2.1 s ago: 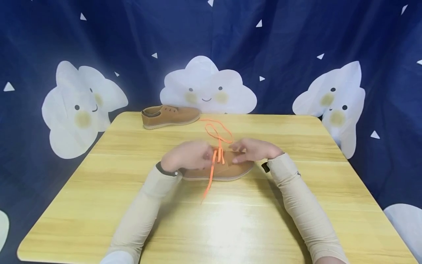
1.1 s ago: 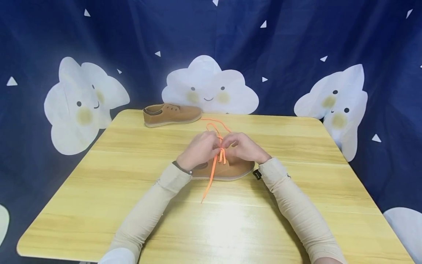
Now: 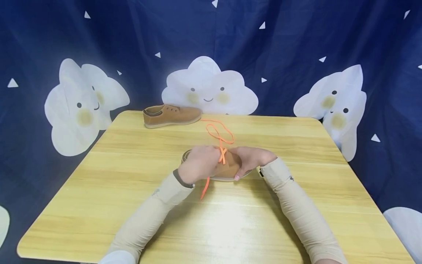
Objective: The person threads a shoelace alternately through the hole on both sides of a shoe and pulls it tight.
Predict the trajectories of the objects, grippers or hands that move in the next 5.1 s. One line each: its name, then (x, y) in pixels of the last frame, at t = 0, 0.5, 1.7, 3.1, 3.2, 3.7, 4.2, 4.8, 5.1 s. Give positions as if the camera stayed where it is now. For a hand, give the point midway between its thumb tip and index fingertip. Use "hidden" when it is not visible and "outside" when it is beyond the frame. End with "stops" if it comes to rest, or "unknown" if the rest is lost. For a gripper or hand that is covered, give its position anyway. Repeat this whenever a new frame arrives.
left hand: (213, 167) (208, 164) (207, 134) (209, 162) (209, 163) (214, 160) (212, 162) (199, 181) (187, 203)
right hand: (226, 167) (226, 166) (221, 139) (213, 159) (213, 159) (212, 151) (232, 167) stops

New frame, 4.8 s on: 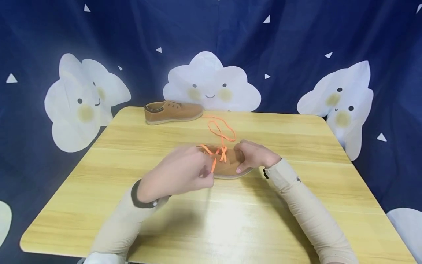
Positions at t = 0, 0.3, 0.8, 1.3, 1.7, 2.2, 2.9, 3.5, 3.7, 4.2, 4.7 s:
left hand: (200, 180) (187, 203) (202, 183) (215, 175) (205, 177) (191, 143) (193, 127) (207, 121) (209, 117) (211, 147) (211, 145)
right hand: (235, 165) (235, 164) (221, 150) (218, 157) (222, 153) (223, 138) (232, 163) (208, 140) (214, 125) (219, 131) (219, 147)

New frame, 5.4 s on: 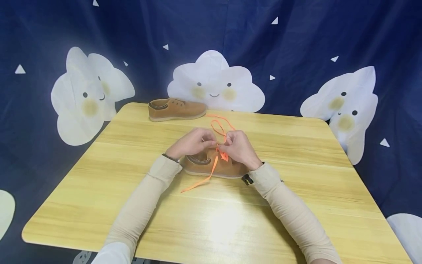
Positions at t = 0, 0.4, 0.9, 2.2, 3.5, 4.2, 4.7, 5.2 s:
brown leather shoe: (219, 164) (219, 164) (219, 164) (221, 162) (220, 163) (220, 163) (220, 163) (228, 156)
orange shoelace: (221, 155) (220, 155) (223, 155) (228, 149) (230, 153) (229, 154) (278, 138) (278, 138)
left hand: (215, 144) (215, 145) (213, 143) (210, 128) (212, 143) (207, 141) (189, 161) (205, 155)
right hand: (225, 146) (223, 147) (221, 149) (230, 162) (231, 162) (228, 163) (244, 163) (252, 156)

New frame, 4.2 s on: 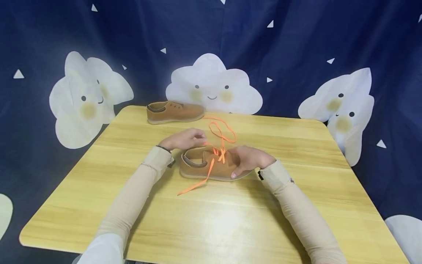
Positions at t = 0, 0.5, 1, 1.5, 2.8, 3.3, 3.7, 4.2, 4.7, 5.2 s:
brown leather shoe: (217, 165) (216, 165) (225, 158) (262, 143) (282, 153) stops
brown leather shoe: (175, 112) (175, 112) (175, 112) (175, 112) (175, 112) (175, 112) (175, 112) (174, 114) (174, 123) (176, 140)
orange shoelace: (218, 155) (285, 144) stops
left hand: (204, 143) (186, 163) (203, 157) (238, 143) (230, 137) (159, 124) (143, 124) (142, 123) (145, 127) (148, 152)
right hand: (225, 165) (241, 164) (249, 158) (286, 144) (294, 141) (212, 120) (205, 116) (203, 114) (202, 123) (205, 145)

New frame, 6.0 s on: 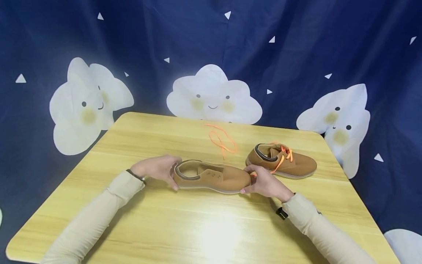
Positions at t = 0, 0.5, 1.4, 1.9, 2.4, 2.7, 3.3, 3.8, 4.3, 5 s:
orange shoelace: (222, 139) (222, 139) (222, 139) (207, 136) (204, 140) (211, 141) hidden (251, 158) (261, 179) (243, 199)
left hand: (178, 182) (176, 182) (180, 162) (181, 160) (181, 158) (186, 151) (223, 149) (213, 159) (220, 171) (221, 177)
right hand: (241, 182) (246, 183) (220, 138) (217, 140) (219, 134) (224, 126) (224, 147) (240, 162) (254, 186) (226, 181)

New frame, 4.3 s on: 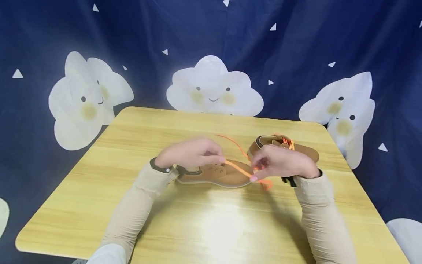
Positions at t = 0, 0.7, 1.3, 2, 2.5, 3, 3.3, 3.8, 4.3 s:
orange shoelace: (249, 173) (237, 199) (238, 203) stops
right hand: (253, 179) (225, 174) (227, 183) (224, 180) (221, 179) stops

